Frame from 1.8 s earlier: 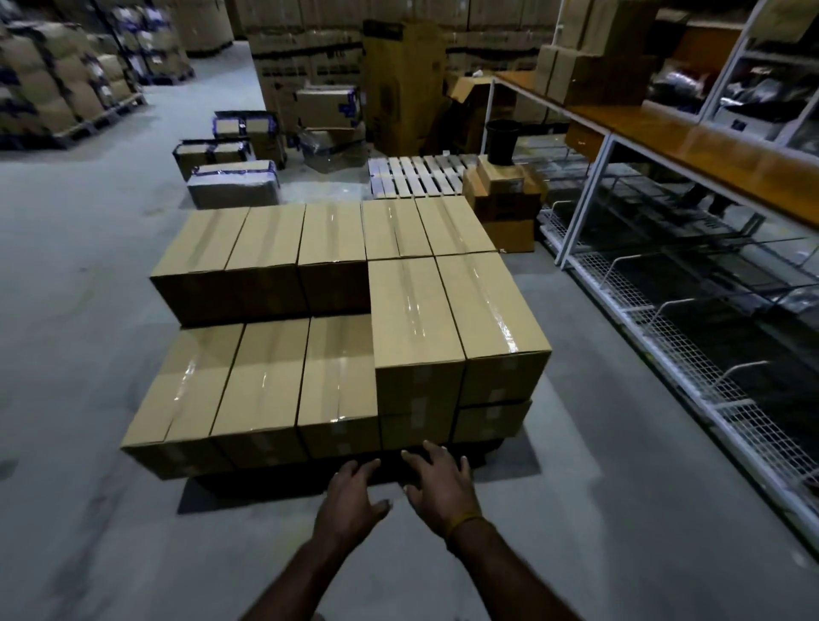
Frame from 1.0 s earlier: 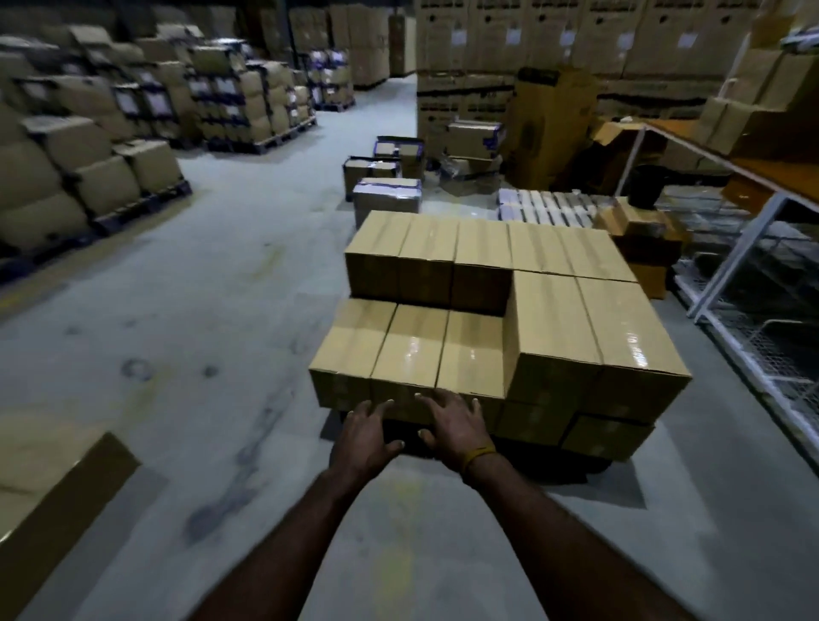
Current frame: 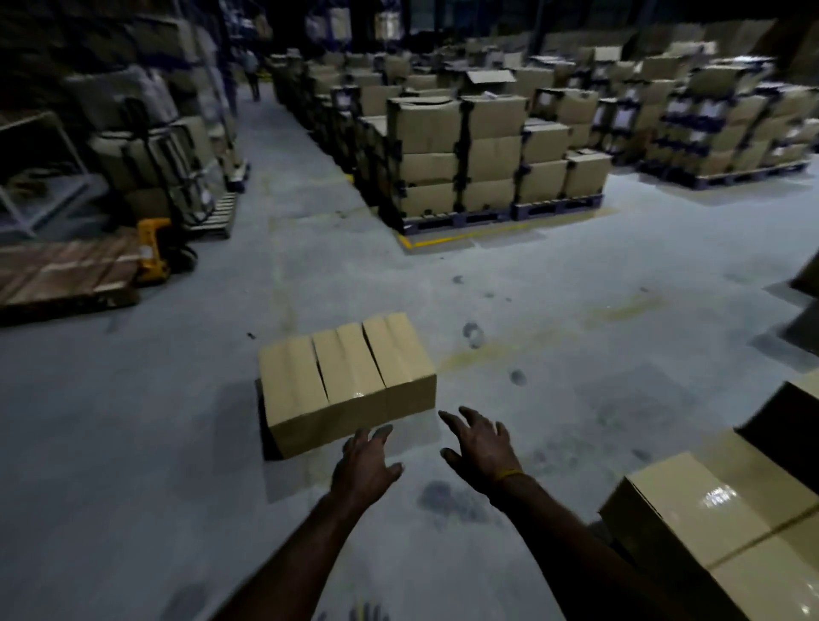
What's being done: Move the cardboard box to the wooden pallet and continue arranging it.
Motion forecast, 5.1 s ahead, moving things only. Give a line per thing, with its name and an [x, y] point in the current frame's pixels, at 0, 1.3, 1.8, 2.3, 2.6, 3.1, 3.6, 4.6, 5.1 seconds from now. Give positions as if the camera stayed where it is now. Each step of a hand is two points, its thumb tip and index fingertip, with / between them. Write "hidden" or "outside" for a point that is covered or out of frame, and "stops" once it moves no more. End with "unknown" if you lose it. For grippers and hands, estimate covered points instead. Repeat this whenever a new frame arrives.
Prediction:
taped brown cardboard box: [399, 356] [399, 356] [399, 356] [399, 356] [399, 356] [401, 364] [409, 358] [496, 345] [567, 409]
left hand: [404, 461]/[388, 423] [397, 298]/[384, 282] [408, 292]/[395, 282] [408, 323]/[398, 315] [400, 348]/[392, 339] [401, 363]/[393, 354] [413, 350]/[405, 349] [487, 338]/[484, 328] [558, 402]/[560, 386]
right hand: [444, 445]/[445, 407] [418, 290]/[418, 271] [428, 282]/[427, 271] [416, 336]/[416, 326] [407, 344]/[409, 335] [417, 359]/[416, 344] [421, 345]/[427, 340] [501, 335]/[517, 333] [573, 409]/[598, 410]

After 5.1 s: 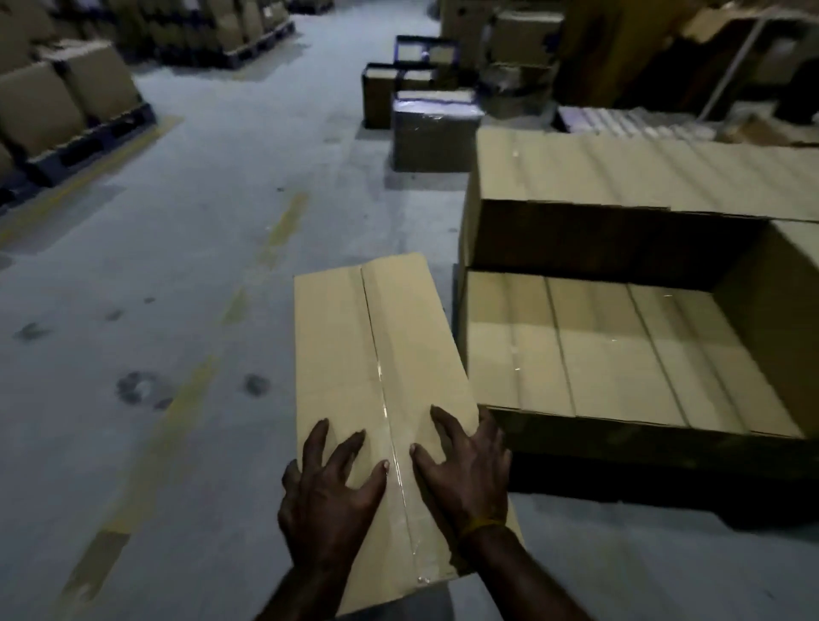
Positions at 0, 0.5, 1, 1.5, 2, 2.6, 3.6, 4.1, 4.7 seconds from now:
taped brown cardboard box: [388, 423] [710, 436] [776, 372] [807, 349] outside outside outside outside outside
left hand: [402, 464]/[373, 428] [741, 503]/[690, 448] [781, 396]/[751, 366] [814, 373]/[786, 346] outside/[807, 387] outside outside outside outside/[810, 340]
right hand: [427, 447]/[449, 406] [749, 491]/[771, 453] [805, 400]/outside outside outside outside outside outside outside

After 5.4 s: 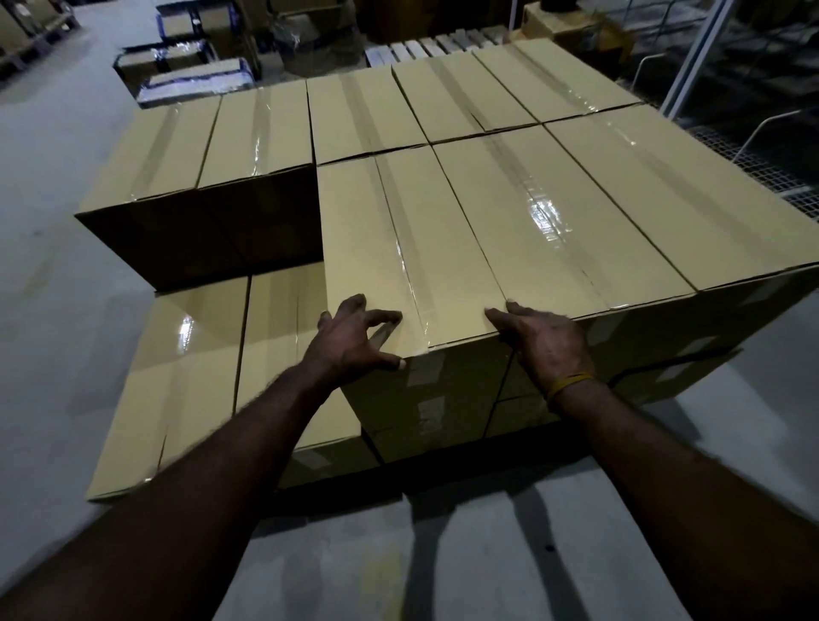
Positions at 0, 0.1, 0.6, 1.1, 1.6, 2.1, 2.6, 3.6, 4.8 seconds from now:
left hand: [402, 364]/[393, 309] [403, 362]/[393, 308] [379, 435]/[360, 370] unknown
right hand: [517, 332]/[488, 302] [523, 329]/[489, 298] [448, 406]/[450, 340] outside unknown

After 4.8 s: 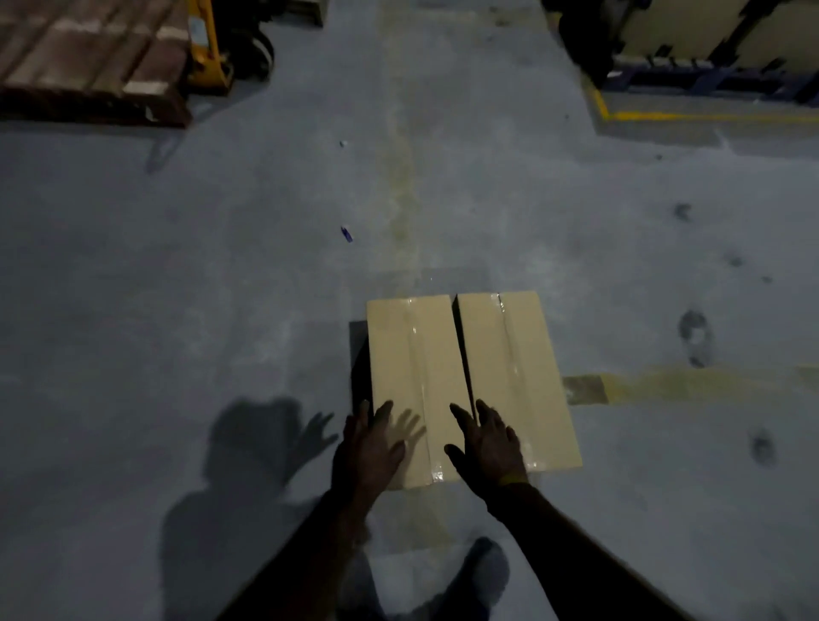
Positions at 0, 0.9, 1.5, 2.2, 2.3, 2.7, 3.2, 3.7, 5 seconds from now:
taped brown cardboard box: [418, 387] [415, 384] [408, 384] [458, 349] [485, 345] [686, 429] hidden hidden hidden
left hand: [401, 435]/[386, 394] [411, 424]/[396, 386] [403, 417]/[386, 388] [467, 385]/[438, 347] [495, 397]/[467, 348] [739, 571]/[678, 426] unknown
right hand: [446, 436]/[454, 395] [434, 426]/[434, 397] [422, 418]/[429, 393] [490, 386]/[500, 345] [523, 398]/[535, 346] outside unknown

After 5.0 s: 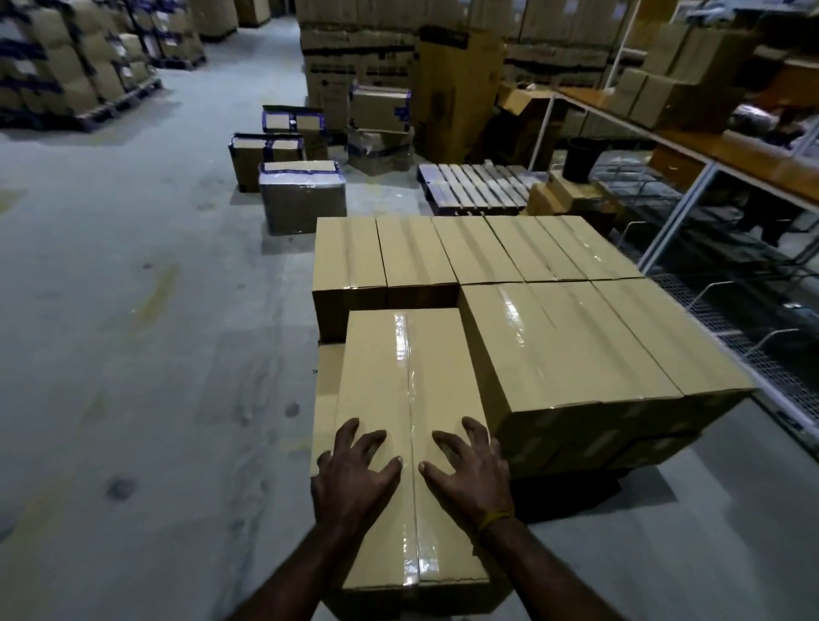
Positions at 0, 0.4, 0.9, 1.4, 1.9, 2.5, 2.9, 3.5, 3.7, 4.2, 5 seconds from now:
taped brown cardboard box: [409, 438] [443, 400] [450, 399] [453, 407] [463, 403] [457, 374] [455, 360] [453, 356] [453, 355] [451, 352] [449, 380]
left hand: [406, 451]/[385, 422] [434, 412]/[422, 400] [441, 416]/[424, 398] [443, 495]/[438, 459] [453, 487]/[447, 443] [448, 444]/[444, 415] [444, 425]/[442, 401] [441, 418]/[440, 397] [440, 419]/[439, 397] [440, 424]/[436, 400] outside
right hand: [424, 458]/[436, 429] [451, 420]/[457, 402] [459, 426]/[463, 405] [475, 486]/[473, 455] [486, 480]/[482, 444] [493, 440]/[484, 420] [496, 424]/[486, 407] [506, 419]/[490, 400] [505, 417]/[490, 400] [480, 420]/[477, 395] outside

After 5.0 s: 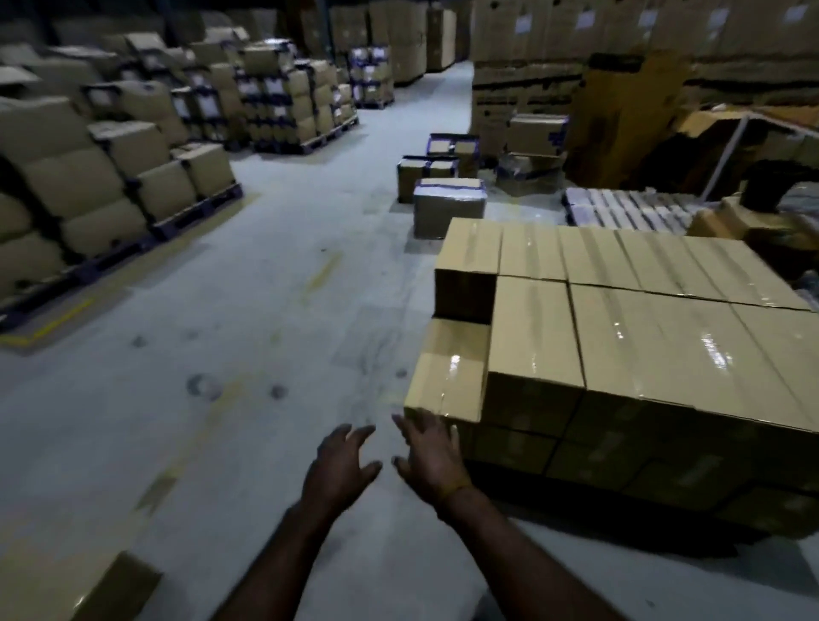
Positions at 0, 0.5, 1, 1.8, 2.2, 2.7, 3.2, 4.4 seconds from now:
taped brown cardboard box: [77, 589] [77, 589] [77, 589] [77, 589] [77, 589] [66, 587] [67, 575] [266, 416]
left hand: [375, 461]/[363, 423] [188, 513]/[166, 471] [2, 523]/outside outside outside [16, 596]/outside [14, 579]/outside [235, 408]/[228, 393]
right hand: [390, 457]/[392, 410] [208, 496]/[201, 445] [21, 492]/[8, 452] outside outside [41, 567]/[35, 551] [35, 561]/[42, 541] [250, 403]/[266, 388]

